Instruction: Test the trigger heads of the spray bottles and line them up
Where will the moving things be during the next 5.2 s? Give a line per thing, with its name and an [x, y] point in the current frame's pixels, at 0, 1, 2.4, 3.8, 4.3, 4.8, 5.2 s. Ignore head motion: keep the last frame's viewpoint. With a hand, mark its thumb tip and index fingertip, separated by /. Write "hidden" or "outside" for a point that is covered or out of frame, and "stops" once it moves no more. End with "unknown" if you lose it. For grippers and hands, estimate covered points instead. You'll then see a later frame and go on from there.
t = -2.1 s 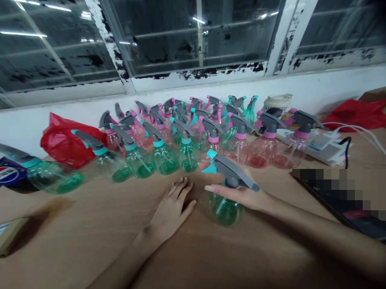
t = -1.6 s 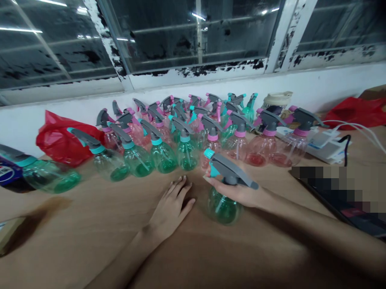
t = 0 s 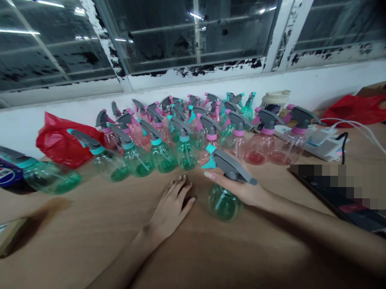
green spray bottle with grey trigger head: [224, 196] [224, 195] [179, 215] [81, 180] [78, 179] [79, 172] [79, 172]
green spray bottle with grey trigger head: [110, 163] [110, 163] [110, 163] [110, 172] [105, 193] [156, 234] [207, 235]
left hand: [193, 198]/[191, 184] [193, 199]/[193, 184] [186, 235]/[175, 198] [79, 180]/[70, 178] [78, 179]/[69, 173] outside/[142, 225] [217, 270]/[204, 211]
right hand: [207, 175]/[208, 165] [212, 175]/[215, 171] [153, 197]/[162, 180] [92, 172]/[112, 153] [84, 200]/[108, 165] [137, 259]/[164, 216] [199, 256]/[202, 207]

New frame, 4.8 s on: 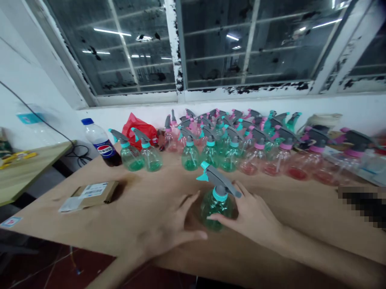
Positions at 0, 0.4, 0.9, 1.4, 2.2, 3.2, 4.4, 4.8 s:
green spray bottle with grey trigger head: [217, 206] [265, 214] [290, 207] [276, 199] stops
left hand: [213, 242]/[207, 197] [275, 241]/[260, 197] [264, 225]/[259, 187] [251, 223]/[245, 185] stops
right hand: [212, 215]/[223, 195] [269, 218]/[265, 190] [277, 180]/[272, 178] [264, 180]/[255, 168] [264, 179]/[257, 171] [260, 182]/[259, 178] [260, 180]/[258, 179] [261, 181]/[257, 168]

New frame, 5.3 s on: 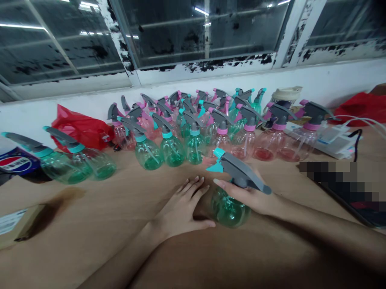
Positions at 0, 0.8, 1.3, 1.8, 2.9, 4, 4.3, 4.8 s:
green spray bottle with grey trigger head: [231, 202] [231, 202] [231, 202] [230, 200] [159, 215] [123, 164] [124, 160] [122, 157]
green spray bottle with grey trigger head: [148, 153] [148, 153] [148, 153] [148, 153] [148, 153] [144, 162] [143, 166] [148, 186]
right hand: [217, 182]/[230, 188] [214, 181]/[211, 168] [215, 181]/[212, 169] [212, 183]/[211, 168] [124, 227]/[131, 194] [132, 158]/[148, 139] [129, 166]/[144, 142] [133, 191]/[151, 158]

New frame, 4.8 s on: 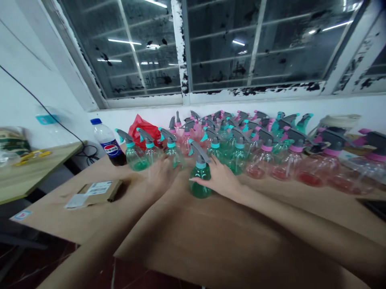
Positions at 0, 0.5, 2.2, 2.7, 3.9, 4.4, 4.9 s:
green spray bottle with grey trigger head: [200, 179] [249, 213] [300, 214] [300, 213] [300, 207] [301, 208] [297, 206]
left hand: [180, 164]/[177, 159] [258, 244]/[245, 197] [253, 212]/[249, 184] [254, 213]/[248, 185] [250, 212]/[248, 185] stops
right hand: [192, 179]/[203, 158] [247, 229]/[245, 187] [286, 187]/[276, 182] [285, 185]/[290, 195] [286, 186]/[278, 179] [287, 184]/[282, 185] [285, 182]/[275, 171]

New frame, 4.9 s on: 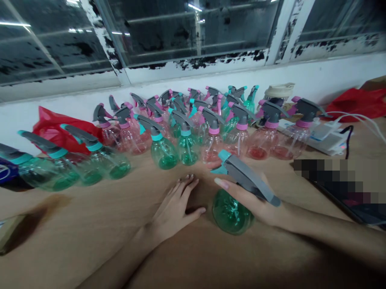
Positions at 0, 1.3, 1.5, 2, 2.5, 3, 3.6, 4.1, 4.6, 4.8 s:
green spray bottle with grey trigger head: [232, 207] [234, 201] [233, 201] [234, 201] [235, 201] [235, 200] [234, 200] [235, 200] [237, 202] [226, 206]
left hand: [202, 209]/[199, 182] [202, 209]/[200, 182] [202, 209]/[200, 182] [202, 209]/[199, 183] [203, 209]/[199, 182] [202, 208]/[199, 183] [203, 209]/[200, 183] [202, 208]/[199, 184] [216, 223]/[212, 186] [229, 235]/[214, 185]
right hand: [219, 183]/[210, 169] [218, 175]/[213, 164] [219, 175]/[210, 163] [219, 176]/[215, 170] [220, 173]/[222, 179] [221, 177]/[215, 168] [222, 175]/[214, 164] [219, 171]/[224, 178] [222, 179]/[217, 168] [214, 193]/[206, 170]

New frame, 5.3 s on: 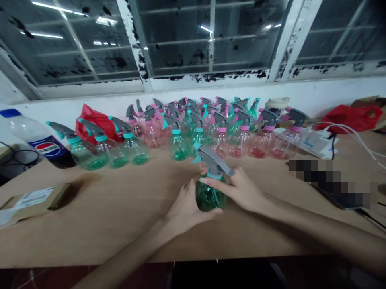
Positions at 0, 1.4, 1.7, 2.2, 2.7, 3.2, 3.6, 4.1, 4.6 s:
green spray bottle with grey trigger head: [211, 191] hidden [158, 147] stops
green spray bottle with grey trigger head: [179, 145] [179, 145] [179, 145] [179, 145] [177, 160] [214, 191] [239, 180] [233, 168] [232, 166]
left hand: [217, 210]/[204, 179] [149, 182]/[147, 176] [147, 180]/[146, 178] [147, 178]/[148, 179] [168, 181]/[163, 168] [226, 208]/[216, 175] [250, 200]/[236, 165] [212, 180]/[213, 166] [213, 183]/[211, 169]

